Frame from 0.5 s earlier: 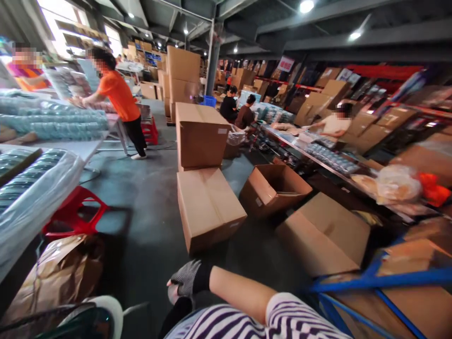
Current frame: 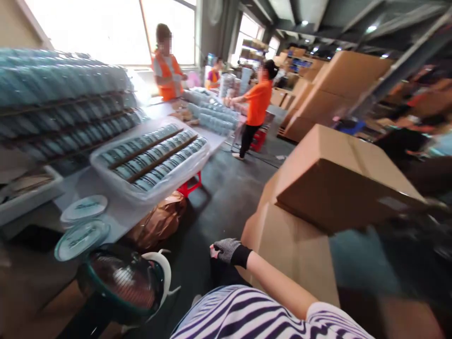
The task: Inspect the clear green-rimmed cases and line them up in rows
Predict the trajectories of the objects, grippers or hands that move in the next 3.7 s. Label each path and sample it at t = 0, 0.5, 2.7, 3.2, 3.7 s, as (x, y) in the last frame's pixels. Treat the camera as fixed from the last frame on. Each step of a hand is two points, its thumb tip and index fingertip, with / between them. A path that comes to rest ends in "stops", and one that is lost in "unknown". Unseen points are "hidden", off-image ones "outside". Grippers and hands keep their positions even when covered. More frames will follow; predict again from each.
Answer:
long cardboard divider strips: (159, 155) (159, 155) outside outside hidden
right hand: (214, 257)/(209, 248) (214, 182)/(207, 182) (30, 218)/(29, 229) (52, 258)/(37, 270) (175, 171)/(171, 172)

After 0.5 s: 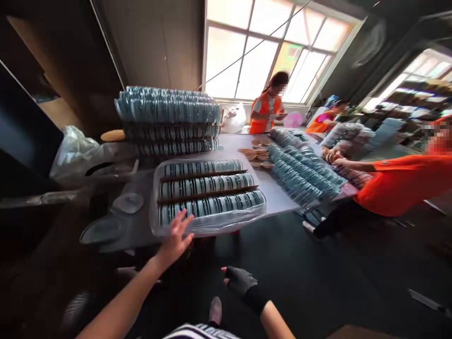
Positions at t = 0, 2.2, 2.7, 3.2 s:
long cardboard divider strips: (206, 191) outside outside hidden
left hand: (192, 234)/(195, 221) outside unknown
right hand: (228, 284)/(221, 272) (45, 221)/(54, 221) (45, 254)/(42, 252) (196, 225)/(193, 221)

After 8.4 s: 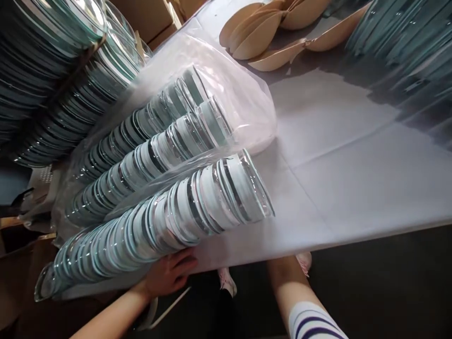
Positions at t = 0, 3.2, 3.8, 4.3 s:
clear green-rimmed case: hidden (257, 193) (194, 276) (311, 184)
left hand: (182, 270)/(192, 262) (228, 236)/(228, 214) outside/(142, 239) (176, 294)/(177, 283)

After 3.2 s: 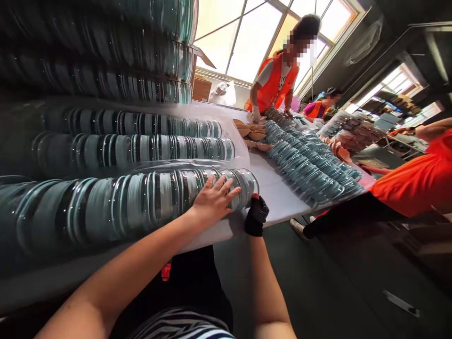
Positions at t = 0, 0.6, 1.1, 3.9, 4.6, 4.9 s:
clear green-rimmed case: (247, 187) (245, 197) (268, 190) (263, 184) stops
clear green-rimmed case: hidden hidden (230, 188) (212, 185) (239, 194) (244, 185)
left hand: (231, 208)/(241, 188) (223, 215)/(217, 172) (224, 215)/(232, 202) (194, 211)/(204, 188) (191, 209)/(199, 191) (185, 206)/(192, 186)
right hand: (259, 191)/(249, 198) (248, 232)/(245, 224) (285, 195)/(275, 200) (229, 191)/(220, 195) (255, 202)/(251, 197) (262, 202)/(265, 196)

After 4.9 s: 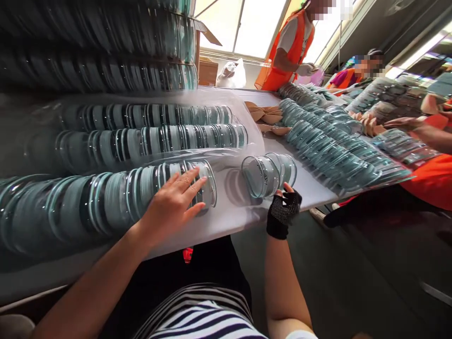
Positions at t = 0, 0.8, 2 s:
clear green-rimmed case: (204, 184) (220, 179) hidden
left hand: (198, 198)/(204, 177) (184, 193)/(187, 172) unknown
right hand: (280, 192)/(283, 185) (238, 206)/(233, 201) unknown

